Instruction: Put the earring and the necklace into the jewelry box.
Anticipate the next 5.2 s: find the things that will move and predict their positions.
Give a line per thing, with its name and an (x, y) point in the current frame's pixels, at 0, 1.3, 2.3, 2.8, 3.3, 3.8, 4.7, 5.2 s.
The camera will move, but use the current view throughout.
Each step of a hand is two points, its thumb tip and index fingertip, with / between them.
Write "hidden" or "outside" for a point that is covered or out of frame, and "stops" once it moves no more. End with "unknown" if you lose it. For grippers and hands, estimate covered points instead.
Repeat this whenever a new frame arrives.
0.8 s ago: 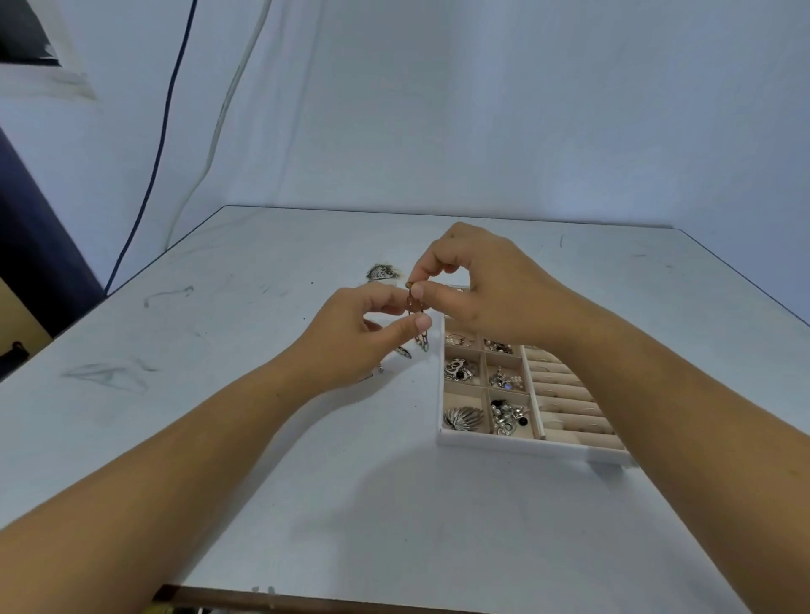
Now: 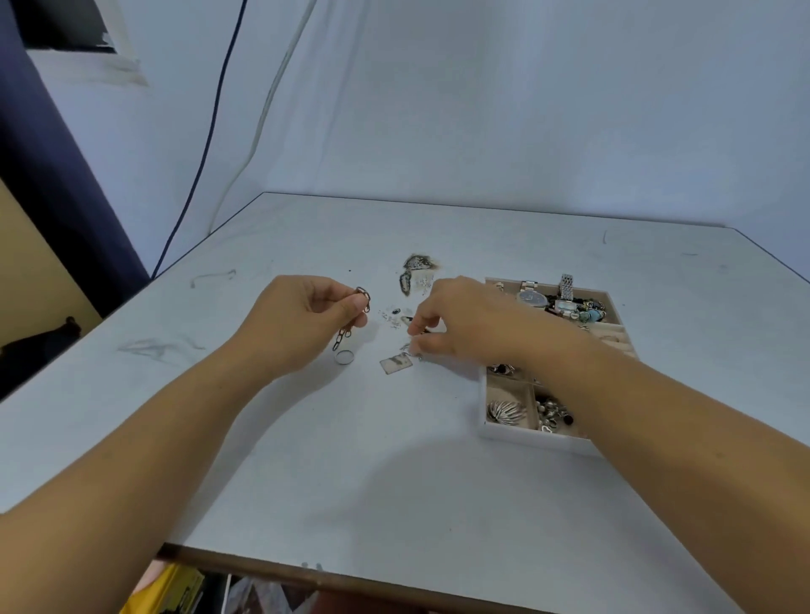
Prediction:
gold chain necklace: (351, 320) (392, 353) stops
thin hoop earring: (344, 357) (349, 356) (355, 352) (461, 340) (550, 331) (526, 332) (505, 333) (505, 333)
thin hoop earring: (410, 349) (416, 340) (419, 350) (503, 306) (580, 316) (567, 318) hidden hidden
left hand: (366, 294)/(367, 304) (358, 356)/(355, 348) (360, 353)/(346, 352) (461, 336)/(458, 335) (555, 329)/(549, 326) (535, 328)/(533, 319) (465, 304)/(463, 283) (378, 341)/(381, 322)
right hand: (406, 339)/(406, 330) (416, 328)/(415, 330) (420, 343)/(420, 343) (508, 300)/(507, 298) (580, 311)/(580, 308) (566, 315)/(566, 312) (543, 318)/(531, 314) (425, 342)/(417, 323)

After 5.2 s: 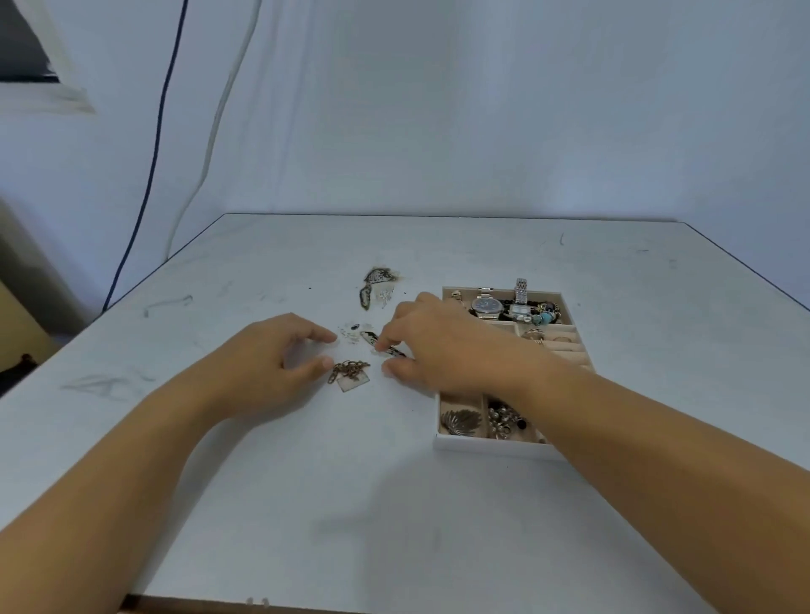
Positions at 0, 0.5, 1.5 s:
gold chain necklace: (348, 370) (350, 369) (516, 289)
left hand: (333, 359)/(338, 340) (348, 383)/(346, 338) (429, 354)/(429, 321)
right hand: (378, 357)/(372, 338) (373, 345)/(379, 350) (522, 268)/(519, 272)

